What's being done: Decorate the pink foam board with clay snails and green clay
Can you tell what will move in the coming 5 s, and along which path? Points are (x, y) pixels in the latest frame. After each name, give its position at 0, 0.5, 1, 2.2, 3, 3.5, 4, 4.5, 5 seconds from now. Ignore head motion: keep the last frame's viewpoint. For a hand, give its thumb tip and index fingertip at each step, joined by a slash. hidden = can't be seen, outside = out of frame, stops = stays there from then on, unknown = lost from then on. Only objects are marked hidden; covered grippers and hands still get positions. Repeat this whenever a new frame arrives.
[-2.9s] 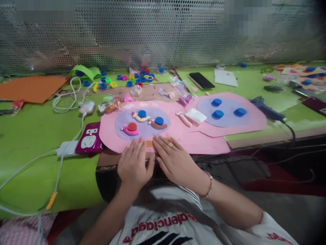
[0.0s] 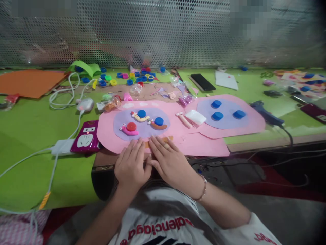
right hand: (151, 160)/(148, 142) (159, 156)/(155, 140) (149, 157)/(148, 140) (155, 160)/(149, 143) (156, 163)/(148, 147) (161, 160)/(153, 145) (156, 161)/(149, 145) (165, 160)/(158, 145) (160, 159)/(156, 142)

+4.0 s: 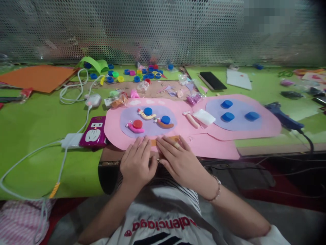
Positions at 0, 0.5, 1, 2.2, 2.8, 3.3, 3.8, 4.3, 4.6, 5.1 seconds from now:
right hand: (162, 160)/(155, 143) (170, 159)/(164, 144) (166, 158)/(162, 140) (163, 153)/(159, 137) (157, 153)/(155, 136) (160, 157)/(155, 140) (154, 158)/(151, 140) (161, 162)/(160, 140) (172, 159)/(170, 137) (191, 148)/(190, 126)

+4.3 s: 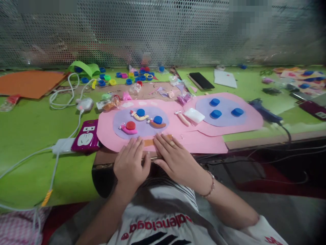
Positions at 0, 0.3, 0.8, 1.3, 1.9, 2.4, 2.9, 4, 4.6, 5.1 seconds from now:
right hand: (155, 162)/(153, 140) (165, 158)/(162, 136) (182, 145)/(179, 125) (168, 159)/(160, 141) (175, 160)/(173, 141) (172, 152)/(165, 140) (178, 150)/(169, 137) (162, 159)/(152, 147) (169, 156)/(157, 145) (165, 159)/(153, 147)

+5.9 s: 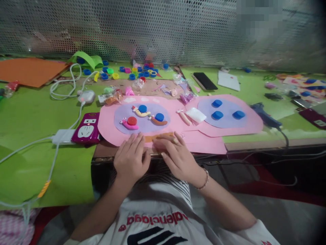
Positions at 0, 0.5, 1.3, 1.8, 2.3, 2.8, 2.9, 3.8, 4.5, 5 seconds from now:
left hand: (147, 150)/(147, 136) (146, 150)/(146, 137) (146, 150)/(140, 133) (142, 155)/(143, 141) (140, 155)/(142, 138) (169, 158)/(162, 138) (167, 157)/(162, 139) (160, 158)/(157, 139) (154, 157)/(149, 139) (147, 155)/(143, 135)
right hand: (166, 154)/(156, 143) (163, 153)/(155, 141) (163, 155)/(157, 143) (162, 154)/(156, 139) (166, 154)/(159, 142) (172, 149)/(168, 136) (171, 149)/(167, 135) (165, 147)/(161, 134) (162, 151)/(160, 134) (160, 154)/(155, 141)

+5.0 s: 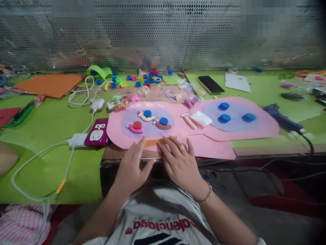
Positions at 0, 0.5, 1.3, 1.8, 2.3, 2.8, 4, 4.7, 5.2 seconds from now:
left hand: (151, 158)/(147, 139) (134, 162)/(139, 155) (158, 158)/(156, 141) (157, 158)/(156, 142) (158, 158)/(155, 142) (158, 158)/(152, 139) (157, 156)/(148, 134) (154, 154)/(152, 142) (153, 155)/(153, 143)
right hand: (164, 158)/(159, 145) (161, 157)/(156, 145) (162, 152)/(162, 138) (162, 154)/(159, 139) (163, 154)/(165, 136) (162, 154)/(160, 138) (161, 155)/(159, 138) stops

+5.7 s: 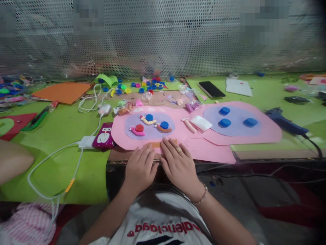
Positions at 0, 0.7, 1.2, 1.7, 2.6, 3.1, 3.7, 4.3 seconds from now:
brown clay in clear plastic wrapper: (125, 109) (125, 109) (125, 109) (129, 107) (134, 105) (142, 113) (141, 113) (144, 118)
left hand: (155, 162)/(155, 150) (114, 162)/(115, 165) (113, 112)/(115, 100) unknown
right hand: (162, 158)/(161, 143) (162, 157)/(159, 143) (162, 157)/(160, 143) (162, 157)/(159, 143) (151, 114)/(142, 103) (151, 117)/(140, 107) (146, 118)/(143, 112) (143, 121)/(147, 119)

